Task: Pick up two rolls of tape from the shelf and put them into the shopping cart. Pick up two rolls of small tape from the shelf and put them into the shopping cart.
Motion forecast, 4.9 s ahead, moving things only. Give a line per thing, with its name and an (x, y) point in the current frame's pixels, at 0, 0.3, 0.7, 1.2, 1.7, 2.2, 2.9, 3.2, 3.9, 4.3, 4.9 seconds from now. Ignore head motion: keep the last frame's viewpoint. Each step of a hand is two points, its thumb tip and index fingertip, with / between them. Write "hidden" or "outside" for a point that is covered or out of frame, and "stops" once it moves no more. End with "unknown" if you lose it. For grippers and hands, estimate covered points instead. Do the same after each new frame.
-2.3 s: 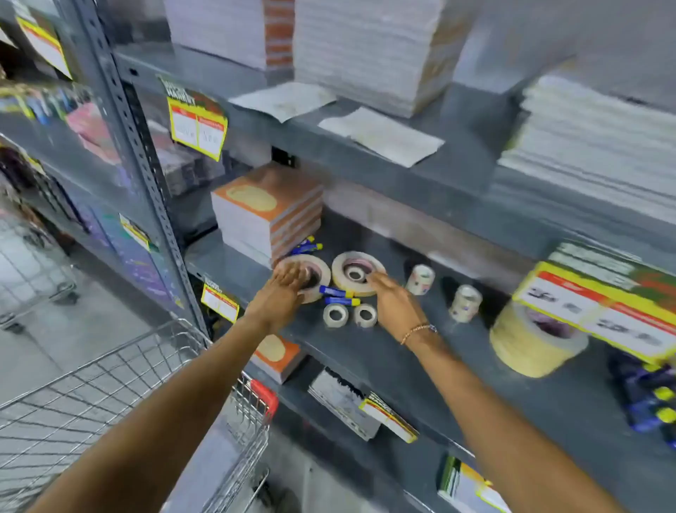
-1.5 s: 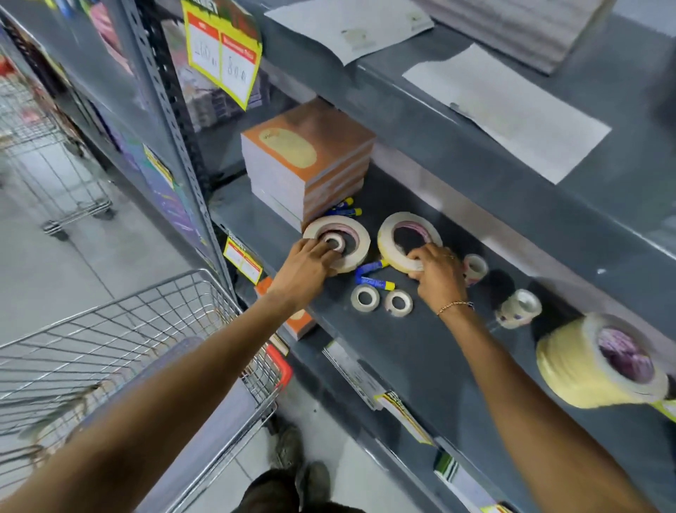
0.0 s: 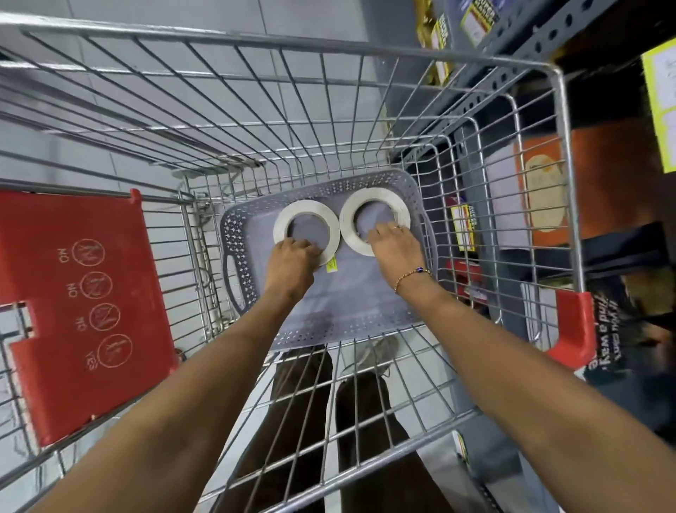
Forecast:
large masking tape roll: (306, 232) (312, 233) (331, 236) stops
large masking tape roll: (374, 220) (381, 223) (400, 227) stops
small tape roll: hidden hidden hidden hidden outside (479, 241) (383, 305) stops
small tape roll: outside outside outside outside outside (579, 306) (438, 301) (411, 300) stops
left hand: (310, 266)/(317, 255) (316, 265)/(322, 256) (365, 247)/(360, 222) outside outside (504, 283)/(498, 223) (384, 320)/(380, 286) (405, 285)/(398, 284) outside outside (382, 316)/(375, 286)
right hand: (397, 285)/(382, 264) (406, 288)/(389, 261) (419, 252)/(407, 231) outside outside (613, 339)/(627, 299) (423, 284)/(425, 270) (469, 288)/(457, 273) outside outside (426, 286)/(428, 273)

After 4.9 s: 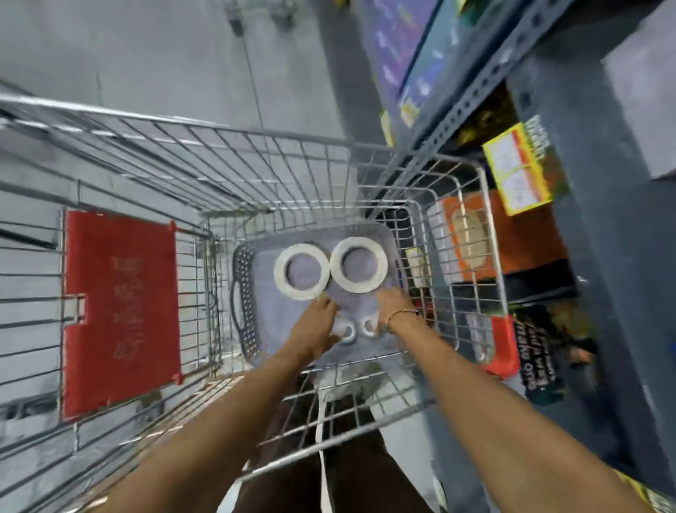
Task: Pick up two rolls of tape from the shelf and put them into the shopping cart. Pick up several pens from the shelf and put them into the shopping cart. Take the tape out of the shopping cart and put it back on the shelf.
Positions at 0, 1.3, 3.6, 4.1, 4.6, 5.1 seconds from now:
blue glue stick with yellow cap: outside outside (261, 329) (270, 372) hidden hidden
left hand: (341, 335)/(336, 311) (653, 271)/(613, 309) (259, 328)/(256, 327) (594, 260)/(564, 285) outside outside
right hand: (377, 309)/(381, 300) (634, 353)/(648, 377) (290, 321)/(294, 320) (600, 294)/(616, 296) outside outside

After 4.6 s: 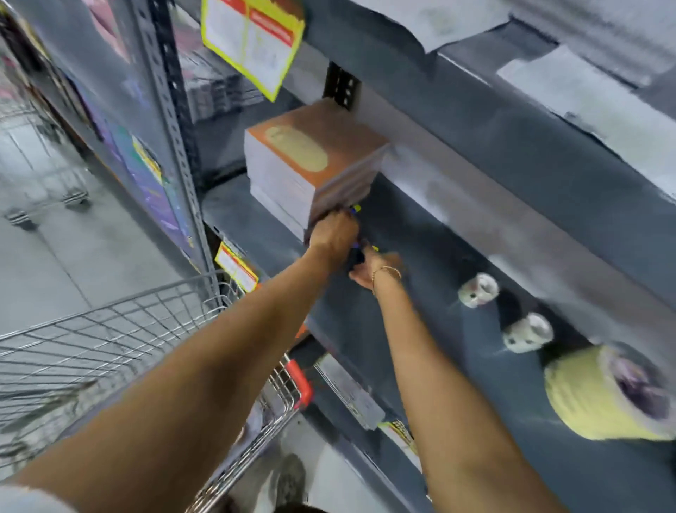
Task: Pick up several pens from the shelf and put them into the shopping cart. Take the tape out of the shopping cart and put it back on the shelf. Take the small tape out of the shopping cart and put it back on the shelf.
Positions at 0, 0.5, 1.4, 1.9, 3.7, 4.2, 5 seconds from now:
large masking tape roll: (142, 420) (142, 420) (142, 420) (142, 420) (504, 439) (530, 423) (634, 411)
large masking tape roll: (197, 379) (197, 379) (197, 379) (197, 379) outside outside outside
blue glue stick with yellow cap: (352, 212) (332, 252) (115, 510) (127, 506) hidden hidden hidden
blue glue stick with yellow cap: (367, 249) (369, 255) (207, 424) (136, 498) hidden hidden hidden
left hand: (342, 225)/(344, 219) (313, 263)/(314, 254) (122, 502)/(114, 502) (121, 496)/(115, 497) (508, 493)/(497, 453) (461, 368)/(451, 328) (465, 374)/(451, 327)

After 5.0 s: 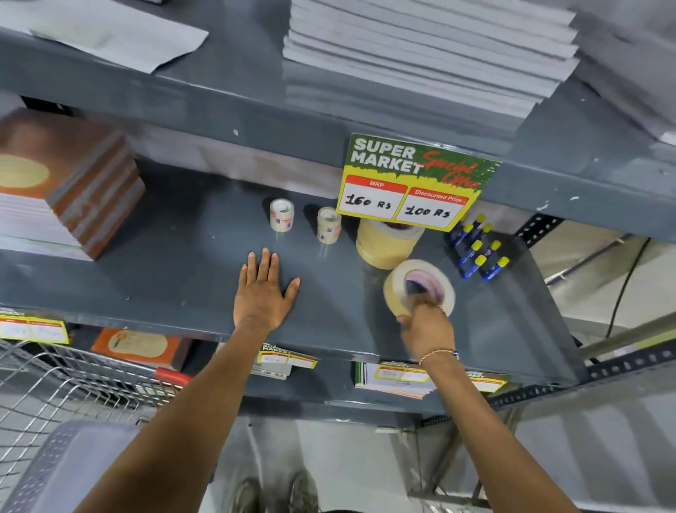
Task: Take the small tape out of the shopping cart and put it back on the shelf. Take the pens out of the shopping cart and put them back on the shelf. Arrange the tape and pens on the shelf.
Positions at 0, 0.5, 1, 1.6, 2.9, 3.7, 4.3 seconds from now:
large masking tape roll: (419, 291) (387, 223) (384, 228) hidden hidden (395, 206) (395, 206)
small tape roll: hidden hidden hidden outside (53, 408) (279, 292) (279, 292)
small tape roll: hidden hidden hidden (122, 493) (111, 394) (319, 296) (268, 202)
small tape roll: (142, 505) (142, 505) (142, 505) (142, 505) (46, 406) (281, 285) (281, 285)
small tape roll: (157, 474) (157, 474) (157, 474) (157, 474) (109, 390) (319, 292) (270, 196)
left hand: (296, 279)/(272, 253) (295, 279)/(271, 252) (296, 280)/(272, 253) outside (68, 410)/(38, 394) (234, 260)/(212, 239) (229, 261)/(208, 237)
right hand: (404, 315)/(415, 302) (395, 232)/(402, 212) (374, 228)/(392, 206) (96, 466)/(104, 460) (103, 403)/(100, 375) (314, 304)/(311, 283) (269, 212)/(263, 198)

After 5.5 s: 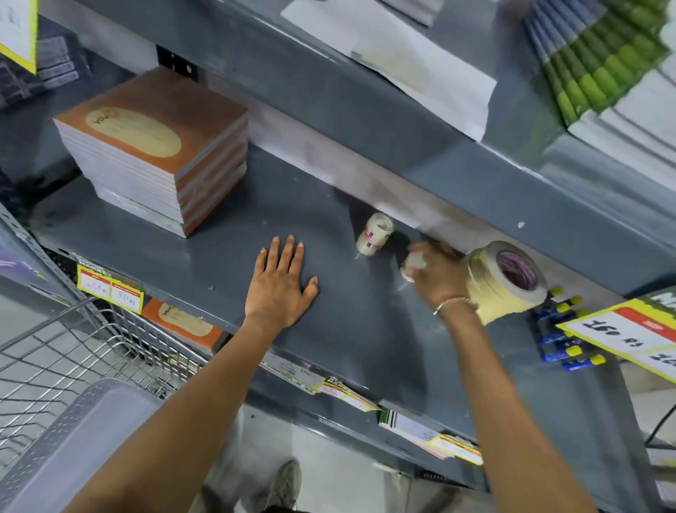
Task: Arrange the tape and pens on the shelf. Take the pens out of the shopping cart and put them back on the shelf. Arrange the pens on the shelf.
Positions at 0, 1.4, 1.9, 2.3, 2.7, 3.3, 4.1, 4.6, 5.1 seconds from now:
small tape roll: (416, 261) hidden hidden hidden hidden (432, 251) stops
blue glue stick with yellow cap: hidden hidden outside outside (71, 441) (586, 426) (580, 381) hidden hidden
blue glue stick with yellow cap: hidden hidden outside outside (113, 430) (618, 440) (592, 384) hidden hidden
left hand: (316, 276)/(300, 241) outside outside outside (89, 449)/(86, 447) (579, 439)/(568, 422) (566, 389)/(565, 371) (341, 400)/(346, 408) outside
right hand: (412, 273)/(410, 257) (132, 398)/(137, 402) outside outside (121, 428)/(124, 439) (595, 449)/(598, 438) (574, 394)/(578, 385) (365, 437)/(363, 433) outside/(88, 499)

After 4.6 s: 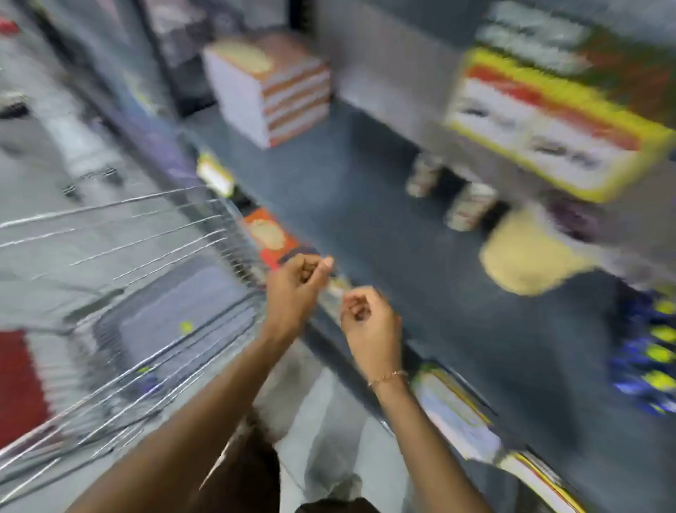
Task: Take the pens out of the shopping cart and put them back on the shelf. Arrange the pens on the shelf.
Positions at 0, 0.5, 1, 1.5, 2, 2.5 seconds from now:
blue glue stick with yellow cap: hidden hidden (135, 356) (127, 270) (438, 339) outside
blue glue stick with yellow cap: (100, 350) (100, 350) (114, 309) (128, 268) (421, 310) (660, 433)
left hand: (329, 261)/(332, 270) (121, 352)/(118, 356) (140, 366)/(142, 363) (160, 284)/(159, 280) (416, 325)/(425, 303) (614, 424)/(628, 415)
right hand: (346, 311)/(344, 304) (169, 317)/(177, 315) (150, 359)/(165, 354) (175, 287)/(171, 285) (436, 345)/(448, 330) (652, 445)/outside

